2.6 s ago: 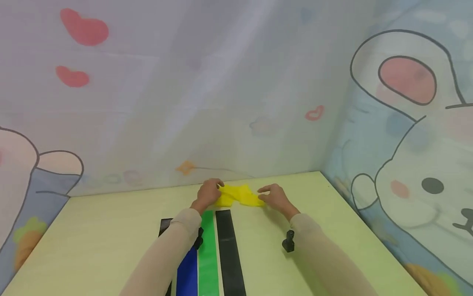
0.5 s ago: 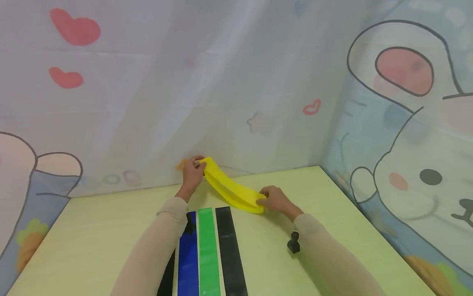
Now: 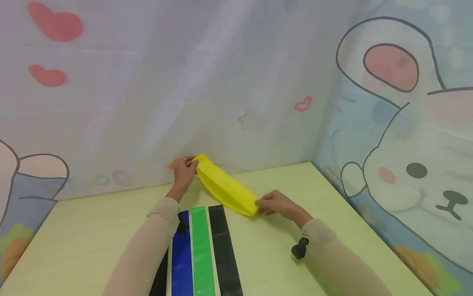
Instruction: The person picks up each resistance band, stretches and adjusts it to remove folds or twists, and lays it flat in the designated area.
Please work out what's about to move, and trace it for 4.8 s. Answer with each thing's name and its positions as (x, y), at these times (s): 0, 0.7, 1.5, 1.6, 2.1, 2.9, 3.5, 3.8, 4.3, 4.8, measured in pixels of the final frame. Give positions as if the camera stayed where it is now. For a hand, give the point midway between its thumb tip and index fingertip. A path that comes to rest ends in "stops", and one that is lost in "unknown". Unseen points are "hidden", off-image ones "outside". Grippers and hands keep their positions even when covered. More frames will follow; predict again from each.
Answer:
yellow resistance band: (225, 190) (227, 193) (232, 196) (234, 197) (243, 204) (250, 217) (251, 224) (249, 227) stops
left hand: (199, 158) (199, 160) (202, 165) (203, 165) (209, 169) (223, 175) (225, 178) (226, 179) (225, 180) (228, 183)
right hand: (253, 202) (255, 212) (261, 216) (263, 216) (272, 225) (274, 247) (273, 257) (270, 261) (268, 256) (268, 260)

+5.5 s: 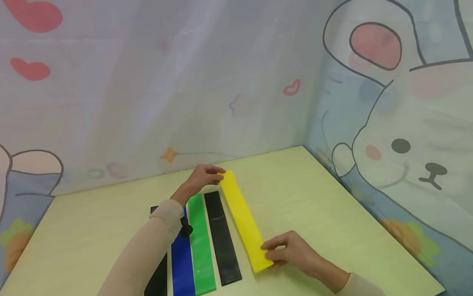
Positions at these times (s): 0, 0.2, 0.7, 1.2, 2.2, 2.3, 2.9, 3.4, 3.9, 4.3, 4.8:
yellow resistance band: (243, 219) (243, 220) (243, 227) stops
left hand: (223, 173) (224, 175) (224, 183) stops
right hand: (260, 245) (259, 248) (258, 251) (255, 255) stops

